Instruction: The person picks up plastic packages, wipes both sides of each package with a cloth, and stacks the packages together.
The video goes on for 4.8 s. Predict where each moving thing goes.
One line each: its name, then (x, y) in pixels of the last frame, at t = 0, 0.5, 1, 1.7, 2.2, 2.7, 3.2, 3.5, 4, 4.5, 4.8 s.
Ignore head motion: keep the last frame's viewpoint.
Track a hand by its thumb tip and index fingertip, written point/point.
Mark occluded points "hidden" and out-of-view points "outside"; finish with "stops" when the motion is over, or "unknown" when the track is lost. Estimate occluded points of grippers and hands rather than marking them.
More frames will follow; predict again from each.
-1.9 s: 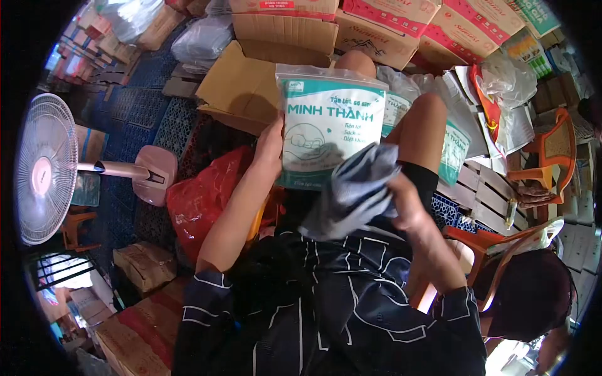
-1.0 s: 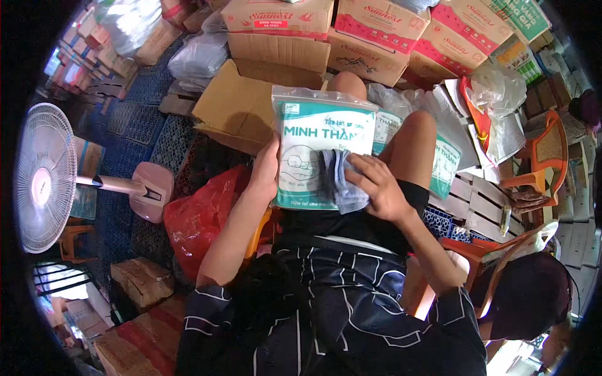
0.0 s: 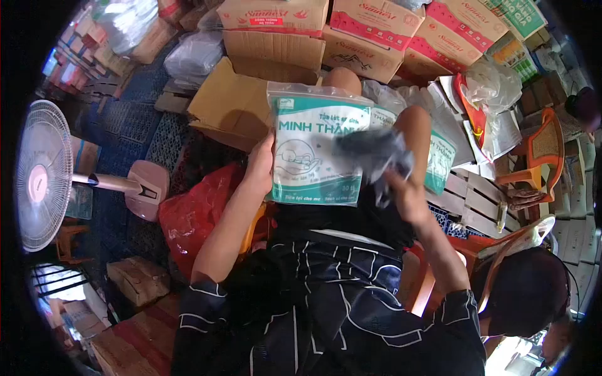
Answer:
teal and white Minh Thanh plastic package: (319, 146) (318, 144) (318, 145) (318, 145) (319, 145) (319, 144) (321, 146) (317, 150) (319, 149) (317, 150) (317, 131)
grey-blue cloth: (378, 158) (342, 153) (342, 211) (326, 182) (359, 102) (301, 177) (338, 150) (306, 96) (295, 190) (370, 200) (406, 182)
right hand: (383, 172)/(376, 160) (362, 183)/(347, 155) (367, 224)/(356, 204) (346, 207)/(327, 188) (373, 127)/(372, 116) (320, 207)/(298, 183) (357, 149)/(349, 140) (317, 119)/(310, 92) (310, 219)/(288, 202) (378, 179)/(364, 172) (403, 155)/(383, 150)

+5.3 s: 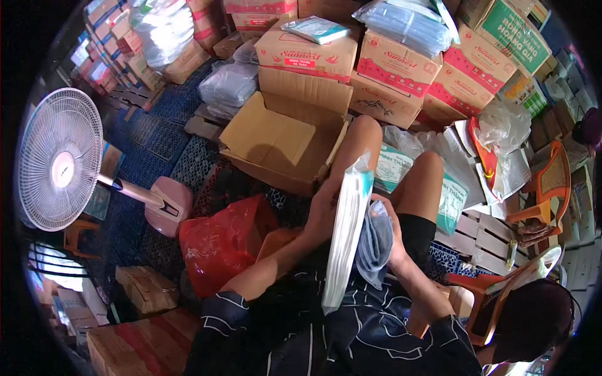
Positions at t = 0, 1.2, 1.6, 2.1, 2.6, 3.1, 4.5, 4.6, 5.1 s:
teal and white Minh Thanh plastic package: (348, 230) (353, 195) (351, 202) (354, 204) (350, 201) (351, 203) (350, 209) stops
grey-blue cloth: (374, 243) (354, 161) (339, 151) (319, 252) (361, 156) (311, 210) (327, 254) (325, 270) (388, 171)
left hand: (347, 201)/(350, 191) (318, 175)/(325, 184) (313, 171)/(329, 180) (318, 167)/(337, 174) (312, 168)/(331, 174) (300, 160)/(326, 172) (318, 170)/(328, 177) (318, 169)/(328, 177) (315, 169)/(324, 179)
right hand: (370, 212)/(368, 198) (357, 191)/(364, 164) (341, 177)/(345, 152) (343, 273)/(324, 260) (367, 170)/(370, 149) (333, 236)/(323, 219) (352, 273)/(337, 263) (350, 285)/(336, 274) (397, 181)/(394, 173)

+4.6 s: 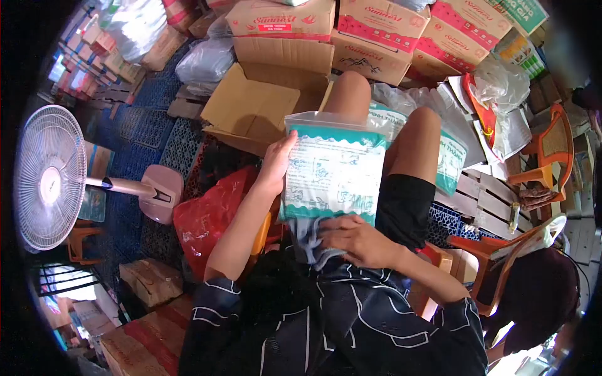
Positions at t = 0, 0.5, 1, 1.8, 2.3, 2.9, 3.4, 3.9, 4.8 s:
teal and white Minh Thanh plastic package: (334, 171) (332, 175) (330, 174) (330, 174) (327, 175) (331, 171) (313, 152) stops
grey-blue cloth: (312, 242) (371, 126) (335, 210) (367, 149) (368, 170) (358, 236) (334, 225) (308, 190) (335, 165)
left hand: (294, 132)/(308, 139) (293, 132)/(304, 141) (294, 133)/(306, 142) (293, 133)/(304, 142) (294, 133)/(304, 141) (291, 133)/(303, 141) (265, 124)/(282, 130) (269, 126)/(285, 130) (272, 125)/(291, 128)
right hand: (341, 257)/(324, 245) (383, 136)/(379, 128) (358, 231)/(344, 223) (371, 154)/(385, 126) (380, 174)/(375, 160) (380, 235)/(366, 226) (354, 212)/(338, 204) (325, 207)/(320, 190) (353, 165)/(352, 147)

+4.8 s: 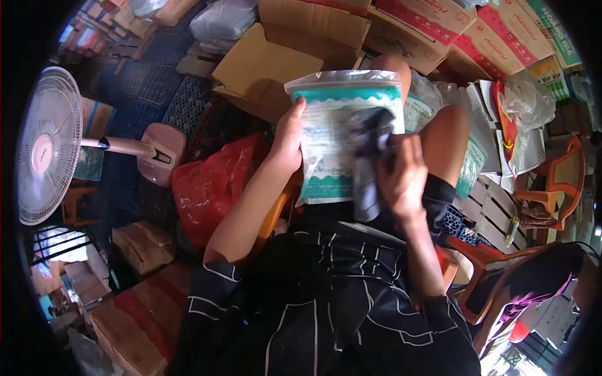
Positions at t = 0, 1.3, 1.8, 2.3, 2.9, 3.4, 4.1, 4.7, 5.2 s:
teal and white Minh Thanh plastic package: (348, 137) (349, 127) (354, 116) (417, 123) (318, 96) (322, 89) (326, 89) (323, 92) (343, 94)
grey-blue cloth: (370, 155) (393, 140) (384, 146) (387, 210) (410, 176) (314, 133) (298, 126) (376, 90) (300, 112)
left hand: (302, 97)/(321, 103) (304, 93)/(325, 99) (307, 79)/(324, 85) (329, 103)/(311, 95) (261, 91)/(279, 86) (260, 91)/(276, 87) (266, 92)/(284, 90) (320, 107)/(299, 86) (319, 119)/(303, 91)
right hand: (388, 159)/(393, 140) (351, 204)/(380, 149) (338, 194)/(372, 144) (413, 175)/(406, 165) (409, 156)/(416, 145) (326, 146)/(315, 124) (307, 130)/(293, 110) (389, 94)/(391, 71) (315, 111)/(299, 85)

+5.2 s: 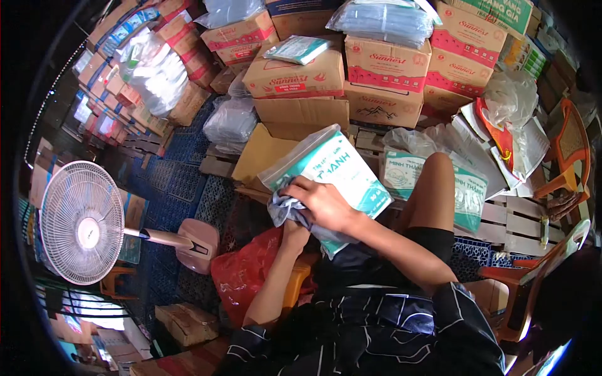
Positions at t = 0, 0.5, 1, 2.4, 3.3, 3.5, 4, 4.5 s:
teal and white Minh Thanh plastic package: (327, 187) (323, 190) (330, 190) (333, 186) (390, 156) (400, 166) (409, 175) (409, 175)
grey-blue cloth: (293, 212) (332, 164) (336, 274) (404, 249) (496, 251) (489, 245) hidden hidden
left hand: (314, 210)/(298, 190) (322, 213)/(313, 194) (322, 214)/(313, 193) (330, 210)/(322, 186) (382, 150)/(377, 142) (392, 160)/(387, 155) (439, 184)/(430, 176) (448, 187)/(442, 186)
right hand: (305, 209)/(288, 193) (344, 148)/(336, 136) (364, 317)/(334, 303) (419, 273)/(390, 253) (522, 237)/(518, 217) (515, 233)/(512, 223) (505, 225)/(511, 224) (504, 227)/(511, 225)

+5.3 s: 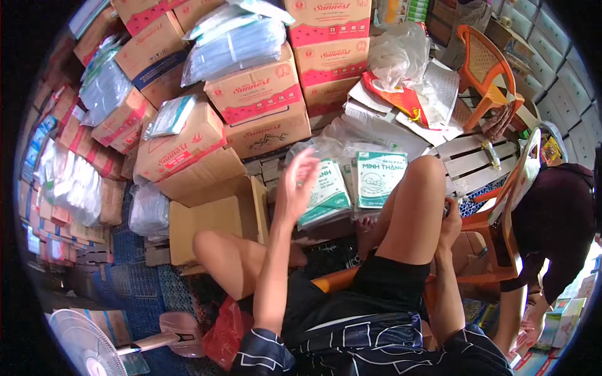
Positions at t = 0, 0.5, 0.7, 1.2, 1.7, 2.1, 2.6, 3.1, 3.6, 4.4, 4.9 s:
left hand: (319, 168)/(312, 155) outside outside outside (457, 372)/(462, 362) outside/(474, 368) outside outside (348, 366)/(364, 374) outside outside

